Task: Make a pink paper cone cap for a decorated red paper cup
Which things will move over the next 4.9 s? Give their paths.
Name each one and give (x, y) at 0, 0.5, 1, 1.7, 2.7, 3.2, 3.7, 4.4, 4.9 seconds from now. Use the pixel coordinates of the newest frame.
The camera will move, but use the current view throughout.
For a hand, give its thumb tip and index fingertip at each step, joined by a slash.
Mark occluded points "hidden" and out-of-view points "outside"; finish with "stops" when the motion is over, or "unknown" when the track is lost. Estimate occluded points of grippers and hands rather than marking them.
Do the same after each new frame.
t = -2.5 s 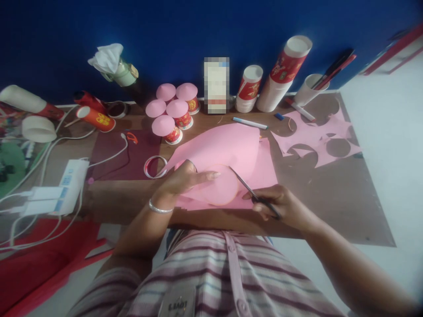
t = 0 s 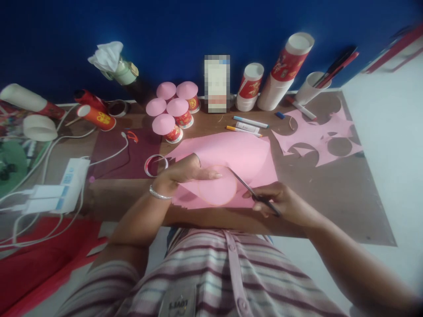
black-handled scissors: (253, 193) (253, 193) (256, 191) (244, 197) (235, 196) (236, 196) (238, 197) (242, 202) (244, 200)
left hand: (215, 171)/(209, 169) (206, 157)/(199, 154) (213, 163)/(208, 160) (223, 173)/(219, 173) (217, 176)/(213, 174) (218, 178)/(213, 172) (220, 178)/(216, 170) (220, 177)/(214, 165) (223, 182)/(215, 163)
right hand: (249, 207)/(260, 214) (248, 205)/(257, 214) (251, 200)/(250, 205) (238, 208)/(234, 202) (228, 206)/(224, 200) (228, 206)/(224, 198) (231, 208)/(227, 201) (238, 214)/(232, 209) (242, 207)/(238, 211)

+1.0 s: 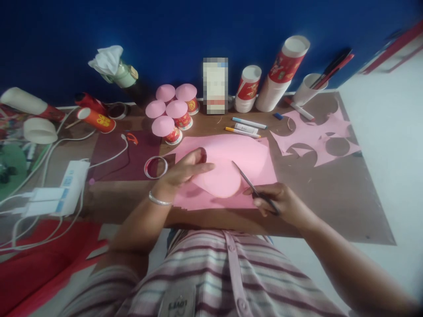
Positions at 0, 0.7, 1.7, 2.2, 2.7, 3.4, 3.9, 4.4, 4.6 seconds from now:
black-handled scissors: (254, 191) (243, 198) (235, 197) (235, 196) (237, 197) (241, 203) (243, 201) (239, 198) (239, 198)
left hand: (212, 164)/(207, 162) (222, 174)/(218, 174) (216, 177)/(212, 175) (217, 179)/(212, 173) (219, 179)/(215, 171) (219, 178)/(213, 166) (222, 183)/(214, 164) (220, 182)/(217, 170) (220, 182)/(218, 172)
right hand: (250, 200)/(249, 205) (237, 209)/(233, 203) (227, 206)/(223, 201) (227, 206)/(224, 199) (230, 209)/(226, 202) (238, 215)/(231, 210) (241, 208)/(237, 211) (236, 209)/(226, 201) (235, 211)/(226, 201)

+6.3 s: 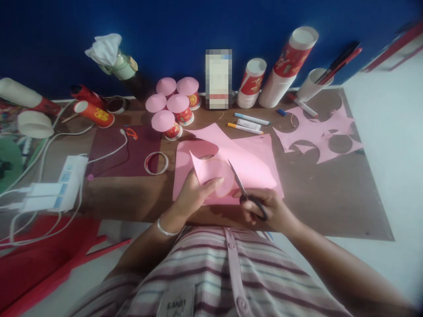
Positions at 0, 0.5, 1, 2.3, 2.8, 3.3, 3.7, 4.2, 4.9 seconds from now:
left hand: (223, 177)/(219, 163) (221, 179)/(218, 166) (220, 180)/(215, 164) (219, 180)/(215, 162) (218, 176)/(217, 166) (217, 174)/(210, 180) (213, 174)/(204, 179) stops
right hand: (240, 205)/(232, 200) (240, 205)/(232, 201) (240, 207)/(236, 205) (239, 209)/(247, 216) (239, 207)/(243, 213) (239, 208)/(231, 196) (239, 208)/(229, 197) (235, 203)/(245, 213) (234, 200)/(242, 207)

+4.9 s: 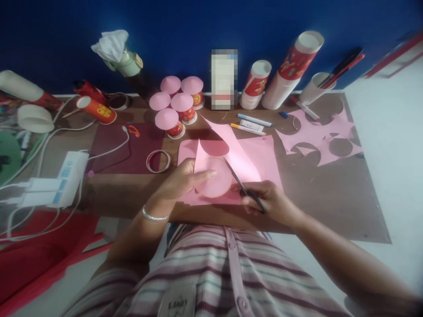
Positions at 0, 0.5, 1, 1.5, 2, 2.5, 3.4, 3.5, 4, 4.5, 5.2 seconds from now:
left hand: (219, 174)/(206, 180) (216, 173)/(206, 178) (218, 174)/(209, 178) (217, 175)/(217, 173) (217, 175)/(218, 172) (216, 174)/(213, 174) (215, 172)/(210, 176) stops
right hand: (238, 199)/(245, 207) (239, 198)/(245, 206) (240, 198)/(244, 207) (240, 200)/(234, 198) (240, 200)/(243, 208) (242, 201)/(241, 207) (240, 203)/(231, 196) (240, 202)/(231, 198) (240, 201)/(234, 200) (241, 203)/(236, 203) (240, 202)/(232, 199)

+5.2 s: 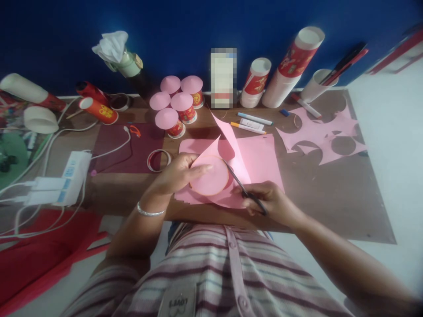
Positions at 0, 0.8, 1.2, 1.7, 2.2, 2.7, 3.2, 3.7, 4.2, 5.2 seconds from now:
left hand: (214, 171)/(209, 173) (212, 172)/(206, 175) (213, 170)/(200, 177) (212, 169)/(204, 176) (213, 173)/(203, 178) (216, 176)/(202, 179) (216, 177)/(205, 180) (214, 172)/(198, 179) stops

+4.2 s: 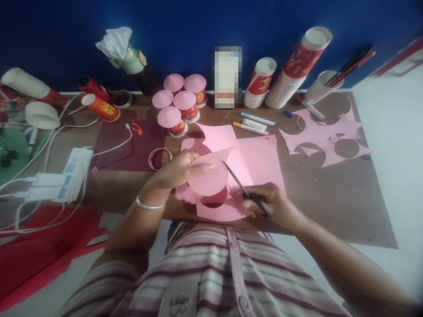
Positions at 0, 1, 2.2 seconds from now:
left hand: (215, 167)/(201, 176) (219, 170)/(199, 177) (218, 168)/(210, 177)
right hand: (241, 202)/(231, 198) (239, 202)/(231, 200) (237, 203)/(237, 208)

